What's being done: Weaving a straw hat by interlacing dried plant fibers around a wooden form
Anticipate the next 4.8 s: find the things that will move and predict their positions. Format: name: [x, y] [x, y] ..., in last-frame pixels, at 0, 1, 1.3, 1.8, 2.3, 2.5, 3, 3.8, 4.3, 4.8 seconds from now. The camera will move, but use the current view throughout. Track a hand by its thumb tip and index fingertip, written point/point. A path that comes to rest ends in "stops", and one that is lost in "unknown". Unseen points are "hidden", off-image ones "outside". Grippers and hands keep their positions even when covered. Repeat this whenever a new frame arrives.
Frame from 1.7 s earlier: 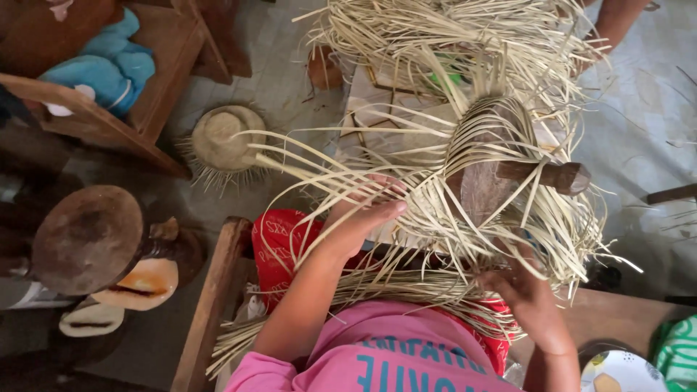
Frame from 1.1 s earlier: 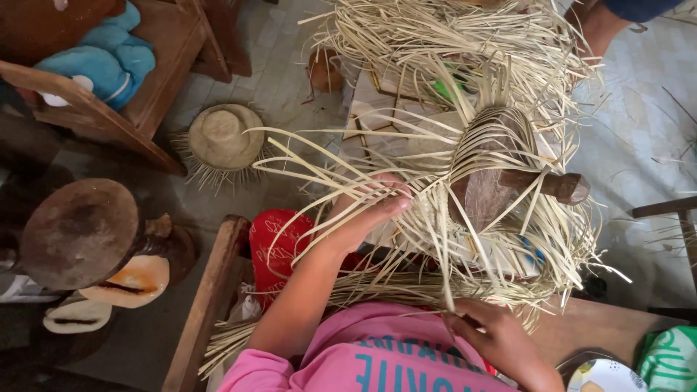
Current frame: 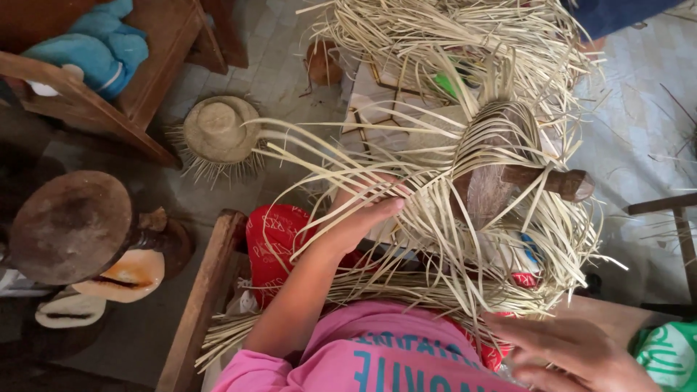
partly woven straw hat with loose strands: [451, 176] [447, 164] [439, 170] [448, 172] [451, 172] [448, 171] [449, 175] stops
left hand: [402, 203]/[401, 190] [414, 190]/[416, 187] [399, 183]/[395, 200] [399, 182]/[394, 173] [405, 194]/[399, 181] [385, 187]/[402, 188] [407, 185]/[402, 189] [405, 194]/[397, 175] [380, 189]/[385, 176] [381, 189]/[387, 182]
right hand: [520, 379]/[493, 325] [407, 186]/[408, 181] [420, 212]/[417, 214] [445, 270]/[442, 262] [509, 242]/[502, 228] [452, 184]/[442, 173] [439, 245]/[431, 237] [441, 191]/[450, 191] [427, 192]/[439, 196] [414, 193]/[429, 192]

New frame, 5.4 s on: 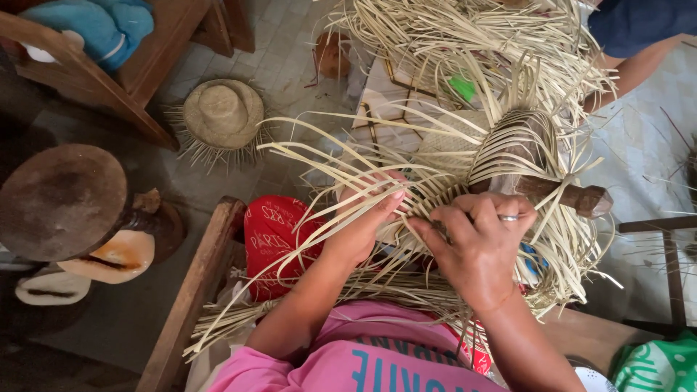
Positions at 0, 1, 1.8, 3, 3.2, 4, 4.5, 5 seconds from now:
left hand: [401, 192]/[402, 184] [365, 128]/[366, 134] [417, 203]/[421, 195] [416, 184]/[429, 175] [422, 184]/[424, 169] [472, 278]/[459, 204] [491, 283]/[468, 202] [481, 286]/[462, 210]
right hand: [405, 222]/[436, 216] [428, 244]/[430, 242] [433, 247]/[433, 246] [466, 181]/[469, 186] [466, 177]/[465, 183] [461, 173]/[466, 179] stops

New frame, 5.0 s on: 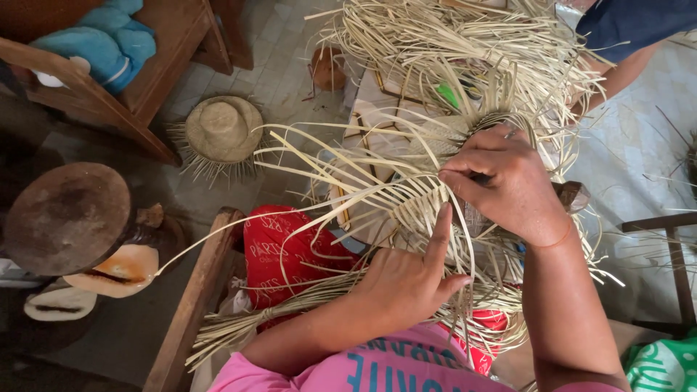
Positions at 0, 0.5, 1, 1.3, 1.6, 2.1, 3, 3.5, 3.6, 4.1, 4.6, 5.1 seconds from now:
left hand: [467, 280]/[446, 208] [455, 278]/[433, 211] [436, 274]/[411, 212] [431, 274]/[407, 213] [430, 275]/[409, 213] [424, 272]/[409, 224] [416, 218]/[436, 186] [433, 315]/[444, 298] [414, 259]/[423, 250] [413, 192]/[418, 189] [387, 163]/[386, 167] [236, 170]/[211, 174]
right hand: [444, 168]/[445, 175] [443, 168]/[445, 174] [443, 168]/[445, 173] [443, 169]/[447, 173] [443, 169]/[447, 171] [443, 168]/[448, 174] [444, 187]/[445, 188] [452, 239]/[440, 232] [453, 195]/[439, 188] [434, 186]/[435, 180] [436, 186]/[442, 183] [440, 185]/[439, 193]

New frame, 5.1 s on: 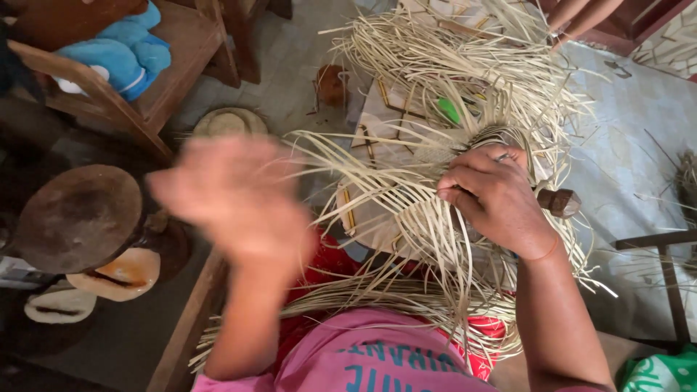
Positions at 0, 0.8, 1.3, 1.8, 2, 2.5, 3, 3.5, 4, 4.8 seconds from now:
left hand: [267, 163]/[252, 162] [310, 163]/[319, 166] [374, 261]/[380, 244] [409, 194]/[400, 211] [410, 229]/[393, 234] [392, 225]/[395, 221] [392, 222]/[396, 219] [389, 225]/[391, 220] [392, 225]/[395, 226] [390, 227]/[392, 229]
right hand: [444, 188]/[443, 195] [443, 193]/[448, 189] [443, 216]/[440, 225] [342, 340]/[354, 336] [329, 304]/[330, 303] [453, 188]/[445, 185] [438, 169]/[437, 170] [428, 173]/[445, 179] [483, 96]/[478, 98] [415, 107]/[423, 134]

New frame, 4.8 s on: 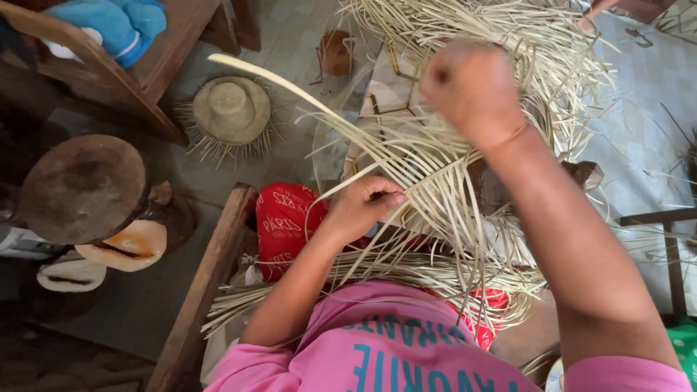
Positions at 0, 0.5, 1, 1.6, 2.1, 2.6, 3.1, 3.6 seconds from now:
partly woven straw hat with loose strands: [463, 159] [448, 163] [428, 168] [435, 167] [435, 169] [439, 166] [447, 165] [451, 163]
left hand: [402, 197]/[404, 199] [399, 199]/[404, 198] [367, 218]/[362, 227] [331, 233]/[330, 241] [317, 235]/[325, 242] [315, 234]/[321, 238] [314, 234]/[324, 231] [321, 227]/[326, 238]
right hand: [436, 67]/[442, 97] [428, 167]/[422, 167] [414, 177]/[417, 179] [415, 177]/[418, 178] [415, 175]/[418, 177] [397, 181]/[403, 189] [328, 226]/[338, 230] [337, 218]/[345, 226]

